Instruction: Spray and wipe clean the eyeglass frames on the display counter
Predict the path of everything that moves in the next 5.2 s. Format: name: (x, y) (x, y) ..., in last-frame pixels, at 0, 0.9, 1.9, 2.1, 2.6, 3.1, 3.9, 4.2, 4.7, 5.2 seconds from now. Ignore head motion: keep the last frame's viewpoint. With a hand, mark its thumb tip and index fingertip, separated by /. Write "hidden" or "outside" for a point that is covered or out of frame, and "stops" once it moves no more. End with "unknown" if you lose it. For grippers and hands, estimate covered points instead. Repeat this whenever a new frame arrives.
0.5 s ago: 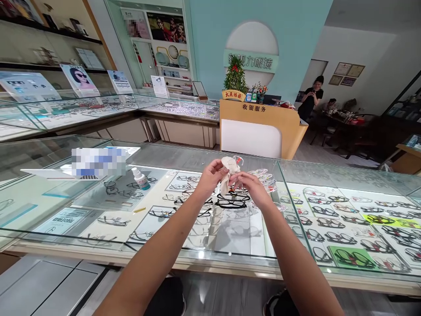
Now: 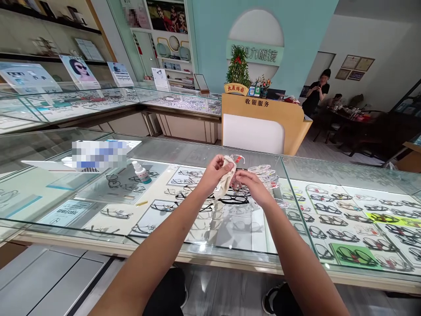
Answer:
beige cleaning cloth: (225, 176) (235, 172) (234, 173) (235, 169) (233, 167) (238, 191) (237, 185) stops
clear-framed eyeglasses: (236, 169) (235, 172) (235, 169) (236, 169) (239, 166) (245, 162) stops
left hand: (234, 164)/(227, 164) (231, 160)/(235, 168) (230, 160)/(234, 164) (235, 166)/(238, 162) (226, 155)/(229, 166) (242, 170)/(242, 179) (242, 170)/(243, 174) (242, 172)/(244, 177) (241, 168)/(240, 177) (239, 167)/(242, 173)
right hand: (235, 177)/(233, 183) (234, 180)/(232, 185) (235, 177)/(228, 186) (241, 173)/(234, 182) (246, 171)/(239, 181) (246, 167)/(235, 166) (243, 168)/(231, 168) (247, 166)/(237, 167) (245, 166)/(235, 167) (243, 167)/(235, 167)

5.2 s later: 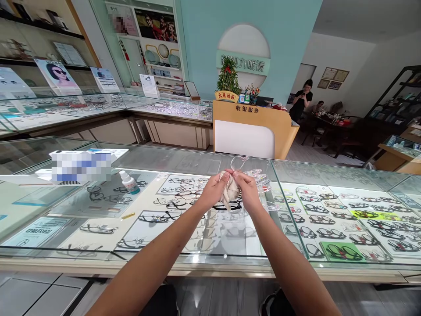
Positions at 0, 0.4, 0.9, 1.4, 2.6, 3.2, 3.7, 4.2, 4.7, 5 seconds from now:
beige cleaning cloth: (230, 190) (229, 190) (229, 188) (231, 189) (231, 191) (231, 190) (231, 184) (245, 223) (248, 241) (246, 237)
clear-framed eyeglasses: (236, 170) (237, 170) (237, 169) (238, 169) (238, 169) (238, 169) (248, 164) (259, 161) (258, 156) (256, 152)
left hand: (231, 173)/(234, 179) (236, 179)/(237, 176) (235, 181)/(239, 178) (235, 180)/(239, 180) (232, 175)/(236, 179) (236, 180)/(239, 179) (224, 168)/(227, 178) (255, 213)/(254, 215) (262, 251)/(260, 243) (244, 191)/(244, 190)
right hand: (234, 173)/(227, 173) (237, 171)/(229, 171) (238, 171)/(232, 171) (239, 170)/(232, 171) (237, 171)/(231, 172) (239, 170)/(232, 172) (251, 165)/(245, 166) (262, 161)/(257, 162) (261, 161)/(253, 164) (262, 162)/(254, 165)

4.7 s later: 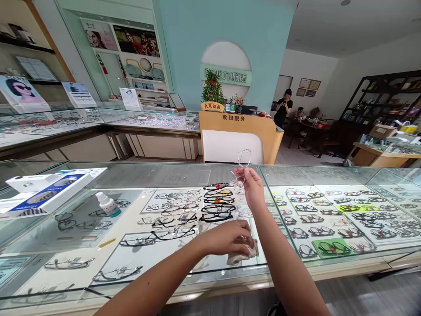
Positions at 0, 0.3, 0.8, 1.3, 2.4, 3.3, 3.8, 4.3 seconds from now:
clear-framed eyeglasses: (243, 165) (241, 161) (222, 180) (222, 185) (219, 147) (225, 136) stops
left hand: (254, 259)/(253, 252) (232, 200)/(232, 200) (223, 191)/(214, 173) (225, 193)/(216, 177) (211, 153)/(196, 137) (218, 143)/(207, 129) (218, 142)/(204, 126) (220, 143)/(205, 125)
right hand: (246, 169)/(239, 172) (246, 170)/(240, 174) (232, 183)/(229, 190) (233, 184)/(232, 192) (229, 155)/(241, 145) (236, 141)/(246, 133) (237, 142)/(245, 133) (238, 143)/(246, 130)

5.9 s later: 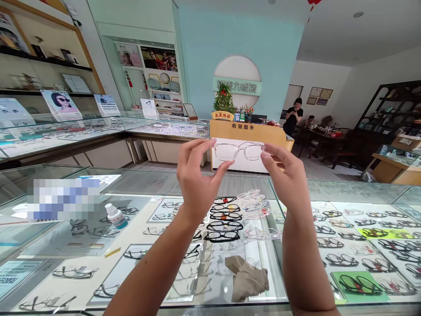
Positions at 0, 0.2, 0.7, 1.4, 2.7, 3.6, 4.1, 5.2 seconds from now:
clear-framed eyeglasses: (238, 152) (239, 151) (242, 152) (241, 153) (237, 162) (241, 158) (268, 198) hidden
left hand: (231, 160)/(216, 141) (232, 160)/(217, 141) (234, 161)/(218, 141) (234, 161)/(221, 140) (237, 170)/(233, 148) (245, 164)/(243, 168) (265, 196)/(263, 200) (265, 214)/(264, 218)
right hand: (263, 155)/(262, 147) (267, 151)/(263, 146) (272, 149)/(267, 147) (271, 150)/(263, 145) (246, 164)/(243, 167) (243, 164)/(240, 165) (289, 183)/(295, 198) (284, 186)/(288, 199)

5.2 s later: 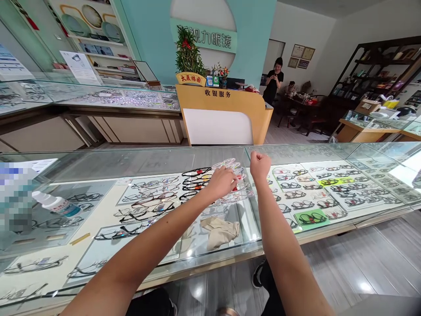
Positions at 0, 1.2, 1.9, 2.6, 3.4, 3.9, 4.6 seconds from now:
clear pinkish eyeglasses: (236, 178) (220, 155) (200, 167) (203, 164) (204, 165) (206, 165) (194, 158)
left hand: (237, 181)/(236, 184) (215, 165)/(221, 159) (199, 175)/(201, 173) (194, 171)/(197, 170) (195, 172)/(199, 172) (196, 173)/(199, 173) (184, 166)/(188, 165)
right hand: (254, 152)/(257, 164) (217, 163)/(220, 166) (198, 175)/(204, 176) (211, 165)/(214, 168) (203, 178)/(200, 170) (204, 179)/(204, 173) (203, 184)/(210, 183)

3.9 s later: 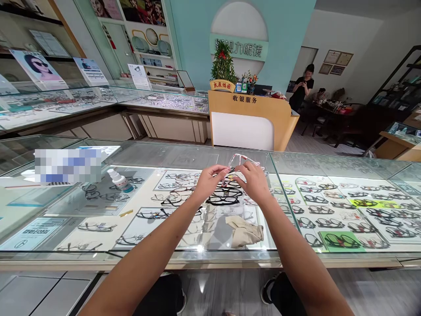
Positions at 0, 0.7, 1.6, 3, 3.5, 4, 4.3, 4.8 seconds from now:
clear pinkish eyeglasses: (237, 164) (228, 156) (247, 161) (240, 162) (228, 166) (238, 162) (241, 161) (245, 163)
small white spray bottle: (121, 182) (121, 182) (121, 182) (212, 172) (215, 173) (222, 177) (197, 160) (121, 180)
left hand: (229, 170)/(230, 170) (220, 163)/(221, 162) (182, 166)/(178, 162) (211, 157)/(215, 178) (218, 162)/(217, 182) (229, 172)/(220, 187) (207, 155)/(206, 164) (137, 177)/(131, 175)
right hand: (234, 177)/(234, 171) (232, 182)/(238, 181) (235, 174)/(234, 169) (235, 171)/(231, 173) (228, 176)/(222, 180) (239, 168)/(230, 168) (242, 166)/(235, 167) (245, 166)/(238, 166)

